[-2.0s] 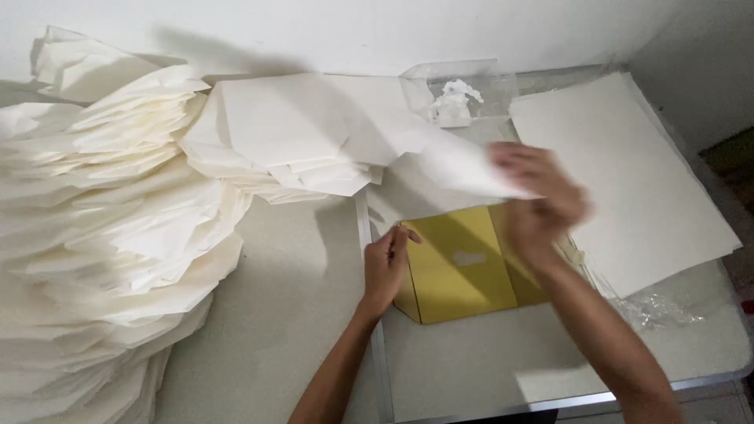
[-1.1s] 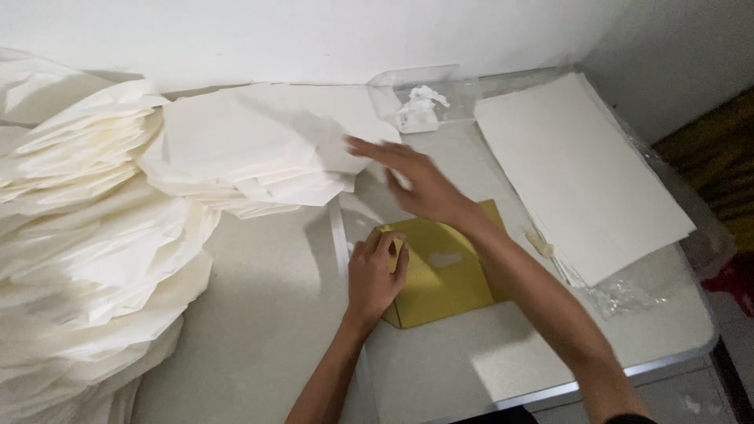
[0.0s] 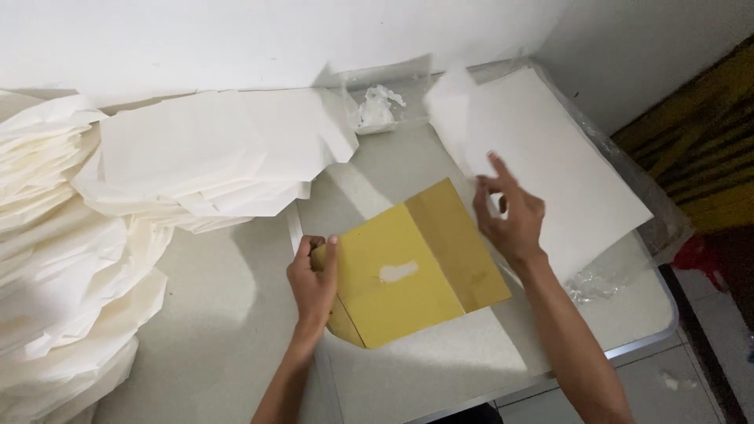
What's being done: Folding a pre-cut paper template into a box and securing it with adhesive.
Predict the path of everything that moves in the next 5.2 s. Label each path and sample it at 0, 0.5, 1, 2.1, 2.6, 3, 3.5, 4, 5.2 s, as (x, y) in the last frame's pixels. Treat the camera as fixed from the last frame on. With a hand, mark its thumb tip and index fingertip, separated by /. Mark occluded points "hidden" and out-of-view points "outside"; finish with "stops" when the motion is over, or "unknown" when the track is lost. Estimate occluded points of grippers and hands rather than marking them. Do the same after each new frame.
yellow cardboard template: (404, 269) (376, 277) (358, 219) (401, 221) (400, 237) (391, 242) (378, 234) stops
white paper sheet: (536, 177) (440, 208) (449, 208) (377, 261) (396, 269) (388, 263) stops
left hand: (332, 238)/(334, 254) (293, 237)/(291, 249) (271, 252)/(295, 250) (352, 259)/(322, 230) (347, 258)/(347, 241) (356, 258)/(340, 229) (349, 255)/(328, 229) (346, 252)/(328, 228) (348, 256)/(326, 233)
right hand: (488, 188)/(495, 155) (453, 223)/(445, 198) (458, 226)/(487, 156) (431, 214)/(483, 169) (411, 235)/(460, 172) (415, 235)/(444, 170) (408, 238)/(437, 179) stops

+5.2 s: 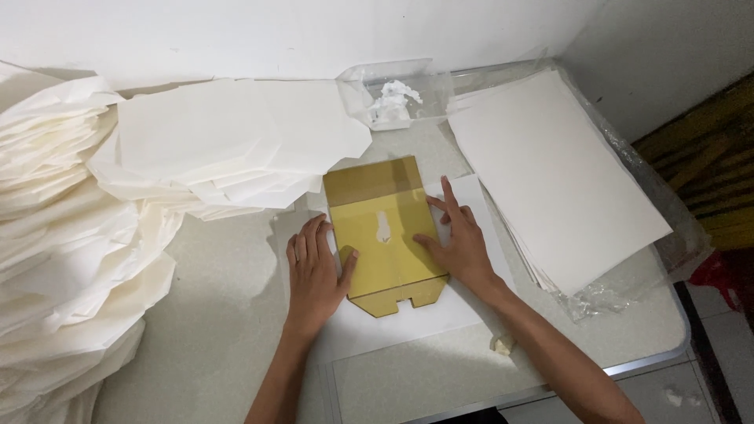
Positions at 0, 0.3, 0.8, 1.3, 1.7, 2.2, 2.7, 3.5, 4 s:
left hand: (354, 251)/(333, 227) (353, 251)/(333, 227) (352, 250)/(331, 226) (348, 249)/(330, 223) (335, 254)/(329, 224) (336, 265)/(331, 224) (342, 265)/(334, 224) (346, 265)/(336, 225) (351, 261)/(340, 223)
right hand: (417, 238)/(447, 178) (416, 238)/(444, 180) (417, 239)/(446, 179) (414, 240)/(441, 181) (474, 211)/(491, 174) (476, 210)/(499, 165) (430, 224)/(445, 175) (410, 240)/(404, 198) (416, 228)/(400, 195)

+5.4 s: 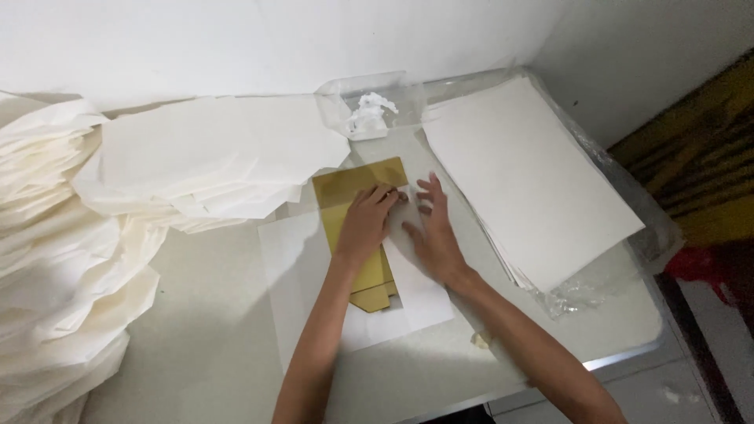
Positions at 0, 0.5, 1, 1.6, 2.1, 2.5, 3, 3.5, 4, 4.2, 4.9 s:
left hand: (385, 215)/(398, 200) (387, 213)/(398, 202) (386, 212)/(402, 203) (379, 209)/(402, 203) (383, 214)/(396, 204) (381, 214)/(395, 205) (393, 207)/(404, 195) (389, 211)/(406, 198) (385, 201)/(396, 187) (374, 209)/(399, 193) (403, 298)/(394, 250)
right hand: (404, 226)/(433, 175) (413, 249)/(418, 181) (436, 323)/(433, 233) (480, 348)/(468, 279) (389, 217)/(398, 155) (390, 282)/(391, 204) (449, 314)/(413, 225) (427, 272)/(435, 181) (424, 275)/(416, 196) (397, 272)/(391, 202) (400, 290)/(383, 223)

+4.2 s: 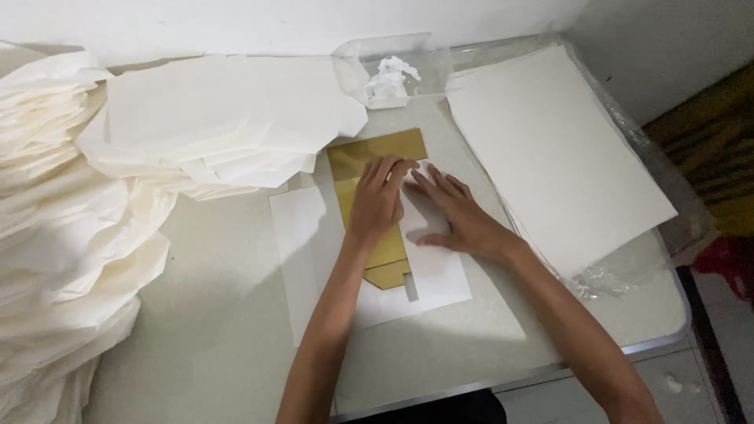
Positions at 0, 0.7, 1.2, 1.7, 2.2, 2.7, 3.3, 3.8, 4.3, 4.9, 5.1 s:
left hand: (392, 181)/(419, 166) (418, 275)/(410, 225) (423, 286)/(416, 228) (425, 304)/(412, 221) (394, 244)/(393, 210) (412, 245)/(406, 206) (410, 233)/(405, 205) (411, 233)/(404, 206) (413, 234)/(406, 204) (415, 234)/(403, 209) (415, 234)/(402, 209)
right hand: (413, 248)/(410, 175) (414, 267)/(401, 197) (421, 282)/(400, 202) (423, 286)/(401, 201) (423, 289)/(404, 192) (421, 280)/(410, 183) (397, 176)/(399, 155) (384, 106)/(376, 101) (403, 119)/(393, 101) (412, 185)/(392, 177) (417, 182)/(396, 172)

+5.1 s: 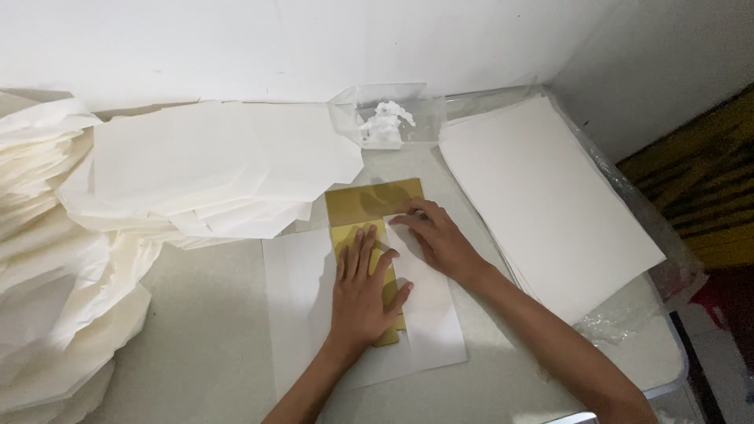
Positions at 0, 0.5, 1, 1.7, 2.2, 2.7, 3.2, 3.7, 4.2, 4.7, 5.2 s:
right hand: (413, 229)/(392, 220) (417, 238)/(384, 217) (417, 231)/(388, 220) (424, 239)/(384, 224) (418, 233)/(390, 229) (415, 234)/(390, 227) (427, 238)/(392, 208) (414, 238)/(390, 232) (414, 233)/(392, 234) (417, 229)/(390, 230) (414, 235)/(390, 240)

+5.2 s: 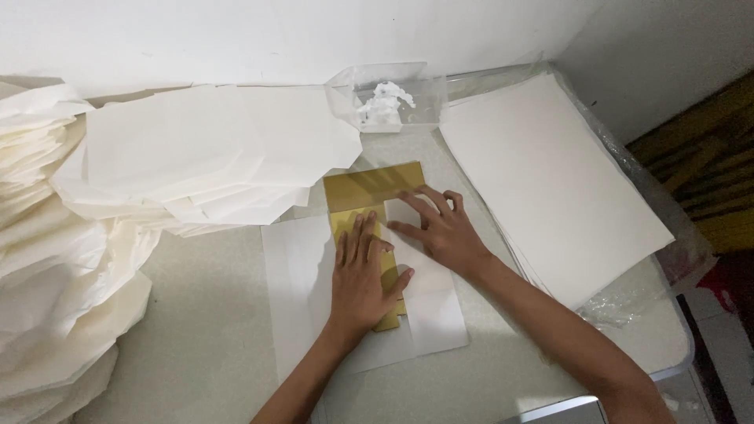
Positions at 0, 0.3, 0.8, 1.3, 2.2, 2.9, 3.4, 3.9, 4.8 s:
left hand: (411, 270)/(390, 253) (413, 272)/(390, 253) (411, 272)/(390, 253) (412, 270)/(390, 253) (412, 271)/(387, 234) (412, 271)/(393, 227) stops
right hand: (416, 220)/(391, 225) (422, 221)/(396, 224) (422, 215)/(389, 204) (422, 232)/(392, 237) (418, 223)/(396, 227) (418, 229)/(397, 242) (416, 238)/(404, 255) (401, 254)/(407, 267) (375, 139)/(366, 126)

